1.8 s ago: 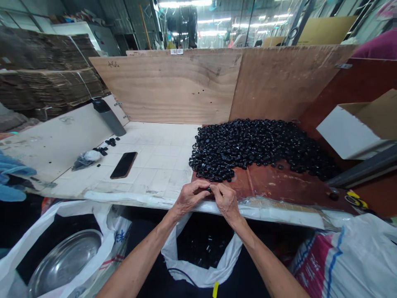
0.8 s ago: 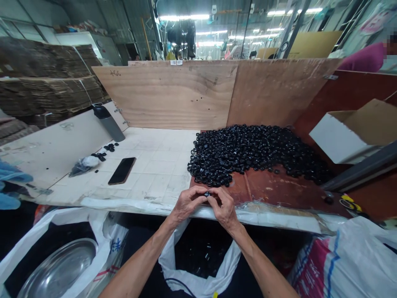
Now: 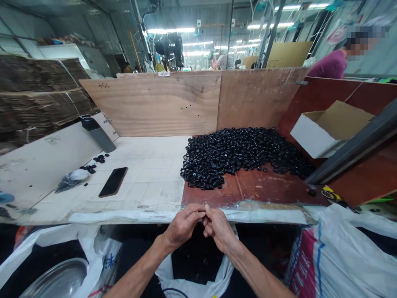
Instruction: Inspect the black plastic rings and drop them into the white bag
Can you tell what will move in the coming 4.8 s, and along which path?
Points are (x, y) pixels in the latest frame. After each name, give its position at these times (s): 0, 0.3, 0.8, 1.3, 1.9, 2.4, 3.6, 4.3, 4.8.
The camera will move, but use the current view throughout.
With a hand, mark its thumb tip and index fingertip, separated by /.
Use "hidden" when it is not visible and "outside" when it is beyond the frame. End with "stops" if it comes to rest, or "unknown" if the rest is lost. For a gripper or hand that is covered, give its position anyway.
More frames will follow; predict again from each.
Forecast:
black plastic ring: (201, 206) (201, 209) (200, 217) hidden hidden hidden hidden hidden hidden
black plastic ring: hidden hidden hidden hidden (208, 193) (203, 200) (201, 201) (202, 200) (202, 209)
left hand: (199, 218)/(206, 215) (200, 214)/(201, 209) (198, 220)/(200, 215) (203, 213)/(202, 209) (198, 197)/(200, 192) (203, 203)/(204, 195) (202, 204)/(202, 199) (202, 204)/(202, 199) (201, 213)/(202, 209)
right hand: (207, 203)/(204, 219) (205, 212)/(202, 213) (204, 212)/(204, 219) (210, 204)/(210, 207) (211, 196)/(208, 192) (207, 198)/(208, 198) (206, 200)/(205, 205) (207, 199)/(205, 203) (207, 211)/(205, 211)

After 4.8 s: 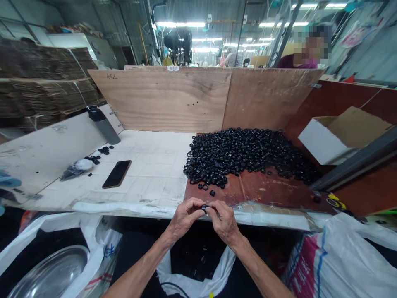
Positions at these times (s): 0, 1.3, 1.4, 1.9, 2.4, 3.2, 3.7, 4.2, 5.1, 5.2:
black plastic ring: hidden hidden (217, 196) (208, 196) stops
left hand: (204, 212)/(205, 207) (206, 190)/(209, 192) (205, 193)/(209, 191) (209, 201)/(207, 193) (209, 201)/(209, 195) (208, 201)/(212, 194) stops
right hand: (210, 209)/(207, 210) (215, 198)/(213, 194) (216, 197)/(214, 191) (213, 197)/(210, 195) (213, 197)/(211, 195) (212, 197)/(210, 196) (213, 199)/(209, 197) (212, 198)/(214, 190) (212, 199)/(212, 204) (210, 201)/(211, 200)

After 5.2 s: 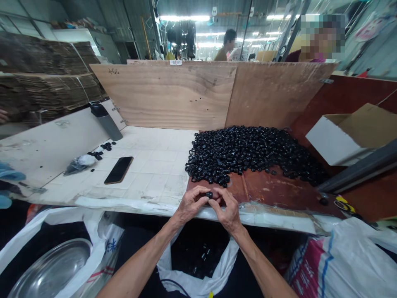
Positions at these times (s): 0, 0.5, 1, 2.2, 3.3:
black plastic ring: (209, 195) (206, 203) (205, 216) hidden hidden
left hand: (208, 198)/(211, 192) (205, 205)/(207, 200) (204, 219)/(207, 214) (197, 195)/(198, 187) (204, 201)/(206, 194)
right hand: (212, 200)/(213, 199) (210, 207)/(210, 211) (209, 219)/(205, 218) (213, 195)/(209, 194) (211, 200)/(210, 194)

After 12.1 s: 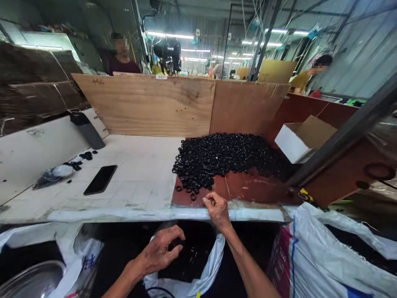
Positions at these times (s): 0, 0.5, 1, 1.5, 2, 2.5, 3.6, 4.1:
left hand: (178, 245)/(184, 241) (177, 197)/(178, 195) (186, 197)/(186, 193) (186, 199)/(187, 195) (191, 198)/(191, 192) stops
right hand: (207, 198)/(206, 201) (195, 199)/(193, 196) (195, 192)/(195, 190) (193, 196)/(192, 194) (194, 194)/(196, 195) (192, 194)/(191, 194) stops

